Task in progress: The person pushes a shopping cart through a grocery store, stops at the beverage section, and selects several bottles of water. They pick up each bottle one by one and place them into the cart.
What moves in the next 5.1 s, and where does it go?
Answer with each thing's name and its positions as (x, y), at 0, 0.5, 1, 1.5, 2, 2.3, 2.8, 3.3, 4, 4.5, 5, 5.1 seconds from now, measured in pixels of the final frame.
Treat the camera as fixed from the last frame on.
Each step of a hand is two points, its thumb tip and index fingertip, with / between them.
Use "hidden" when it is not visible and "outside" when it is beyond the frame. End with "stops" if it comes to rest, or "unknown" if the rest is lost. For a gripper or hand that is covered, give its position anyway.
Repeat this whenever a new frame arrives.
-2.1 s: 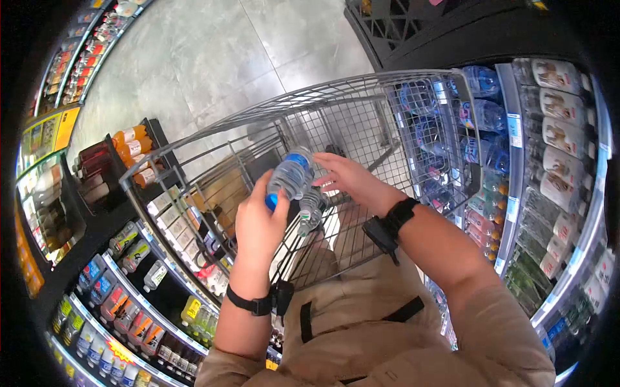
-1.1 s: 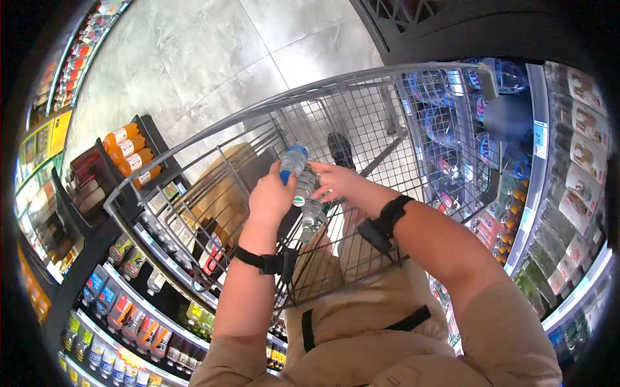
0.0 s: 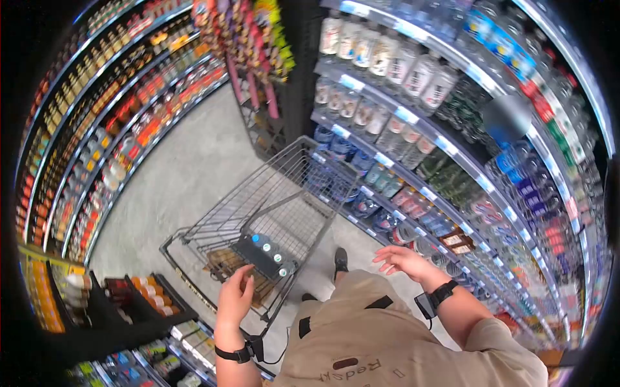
blue-capped water bottle: (508, 161) (508, 161) (508, 161) (508, 161) (506, 163) (511, 169) (484, 215) (428, 236) (268, 293) (254, 248) (243, 223) (242, 223)
left hand: (252, 280)/(251, 268) (356, 229)/(358, 216) (484, 192)/(485, 181) (515, 162)/(512, 143) (516, 168)/(510, 157) (513, 181)/(521, 159) (502, 223)/(508, 193) (453, 243)/(444, 212) (231, 307)/(225, 298) (229, 250)/(231, 247) (235, 215)/(230, 212) (238, 219)/(233, 217)
right hand: (389, 260)/(377, 254) (451, 263)/(443, 254) (509, 250)/(507, 235) (526, 200)/(531, 171) (525, 190)/(530, 164) (526, 203)/(529, 174) (484, 231)/(478, 202) (441, 257)/(425, 235) (309, 273)/(299, 273) (275, 224)/(271, 230) (254, 215)/(254, 219) (253, 218)/(252, 222)

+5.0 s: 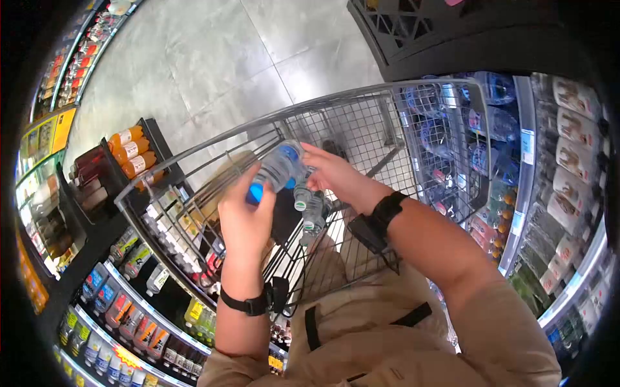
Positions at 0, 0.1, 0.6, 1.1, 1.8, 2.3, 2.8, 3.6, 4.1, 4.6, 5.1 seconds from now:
blue-capped water bottle: (276, 170) (274, 156) (288, 150) (283, 152) stops
blue-capped water bottle: (528, 365) (528, 365) (528, 365) (528, 365) (528, 365) (528, 365) (528, 365) (528, 365) (525, 367) (522, 376) (500, 382)
left hand: (265, 182)/(255, 162) (269, 171)/(260, 154) (286, 155)/(278, 147) (270, 168)/(261, 155) (200, 332)/(193, 324) (231, 355)/(229, 350) outside/(392, 383) (515, 376)/(523, 373) (526, 372)/(532, 367) (515, 381)/(527, 379) outside
right hand: (305, 158)/(300, 149) (299, 157)/(295, 147) (298, 154)/(295, 147) (323, 165)/(318, 156) (397, 288)/(389, 262) (437, 340)/(435, 324) (461, 353)/(463, 343) outside/(509, 381) (508, 386)/(525, 380) outside/(518, 382) (489, 375)/(512, 365)

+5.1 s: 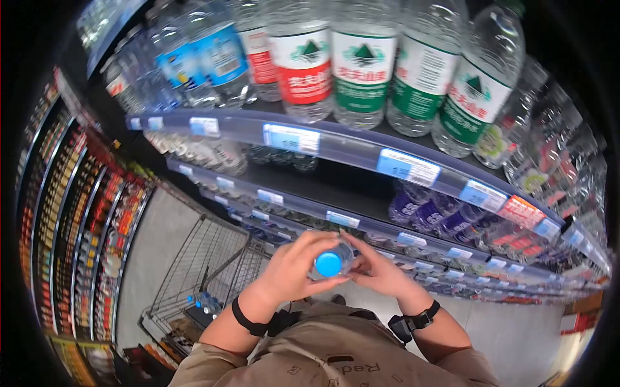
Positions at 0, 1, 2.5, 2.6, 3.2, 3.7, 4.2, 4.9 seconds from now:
blue-capped water bottle: (331, 261) (183, 343) (186, 287) (184, 287) (192, 290) stops
left hand: (342, 277)/(334, 238) (169, 359)/(148, 339) (172, 289)/(172, 288) (175, 288)/(174, 287) (185, 291)/(184, 293) (177, 296)/(177, 295) (161, 327)/(159, 322) (163, 352)/(159, 342)
right hand: (352, 277)/(346, 235) (213, 354)/(200, 338) (191, 276)/(195, 278) (188, 280)/(194, 279) (195, 289)/(198, 289) (200, 281)/(202, 282) (197, 286)/(200, 286) (233, 320)/(233, 314)

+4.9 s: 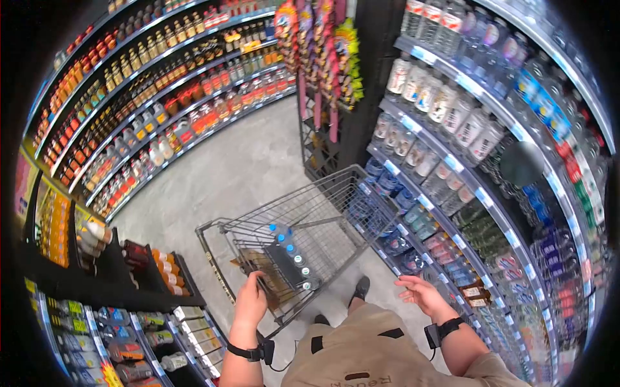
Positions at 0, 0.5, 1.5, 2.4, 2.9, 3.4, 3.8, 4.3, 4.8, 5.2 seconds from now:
purple-capped water bottle: hidden (550, 245) (550, 245) (550, 259) (523, 293) (482, 288) (381, 302) (310, 299) (312, 266) (317, 261)
left hand: (258, 291)/(261, 275) (362, 264)/(366, 252) (552, 243)/(555, 233) (553, 268)/(563, 252) (541, 303)/(552, 281) (506, 291)/(509, 270) (368, 311)/(355, 294) (278, 308)/(278, 299) (307, 265)/(300, 254) (322, 265)/(316, 255)
right hand: (410, 283)/(402, 277) (475, 302)/(468, 293) (554, 283)/(562, 261) (555, 278)/(563, 257) (516, 298)/(524, 273) (483, 309)/(479, 288) (422, 304)/(412, 286) (342, 273)/(336, 280) (324, 252)/(322, 255) (319, 261)/(317, 266)

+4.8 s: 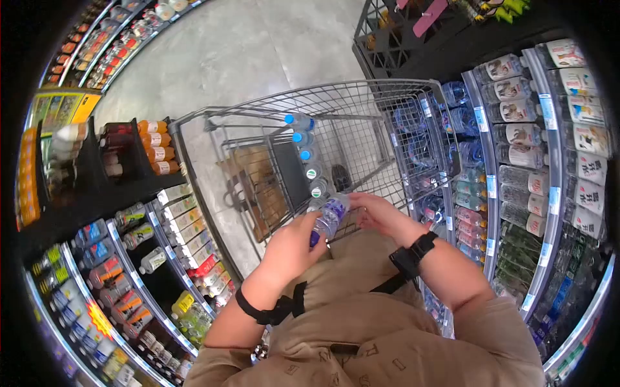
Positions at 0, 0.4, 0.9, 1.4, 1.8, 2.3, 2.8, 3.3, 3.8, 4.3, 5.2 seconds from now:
purple-capped water bottle: (328, 219) (337, 188) (336, 182) (335, 189) stops
purple-capped water bottle: (531, 346) (531, 346) (531, 346) (531, 346) (531, 346) (531, 346) (531, 346) (531, 346) (531, 346) (529, 347) (520, 364)
left hand: (323, 237)/(318, 214) (341, 204)/(338, 186) (337, 198)/(336, 187) (324, 201)/(323, 188) (269, 245)/(267, 232) (278, 274)/(277, 261) (359, 292)/(364, 277) (469, 330)/(474, 323) (511, 352)/(519, 349) (533, 351)/(538, 344) (510, 366)/(523, 370)
right hand: (352, 201)/(346, 196) (339, 190)/(333, 195) (339, 185)/(336, 185) (354, 176)/(350, 176) (410, 215)/(401, 205) (437, 300)/(432, 290) (447, 339)/(446, 331) (454, 370)/(458, 361) (485, 376)/(499, 367) (515, 369)/(532, 363) (497, 382)/(516, 375)

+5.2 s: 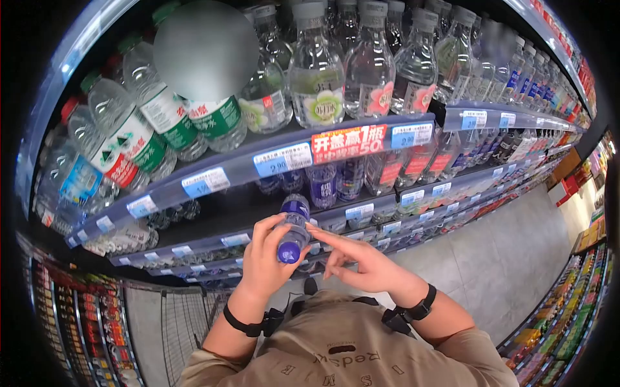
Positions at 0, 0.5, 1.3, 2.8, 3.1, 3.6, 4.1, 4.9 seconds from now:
purple-capped water bottle: (293, 229) (312, 322) outside (212, 359) stops
left hand: (305, 249)/(288, 224) (323, 339)/(302, 316) outside (207, 363)/(205, 362) (212, 360)/(210, 361) (195, 369)/(194, 370) (189, 362)/(185, 366) (177, 356)/(174, 354)
right hand: (339, 271)/(313, 231) (329, 333)/(310, 305) outside (213, 354)/(219, 352) (218, 356)/(223, 354) (196, 347)/(202, 347) (184, 355)/(187, 354) (188, 357)/(183, 350)

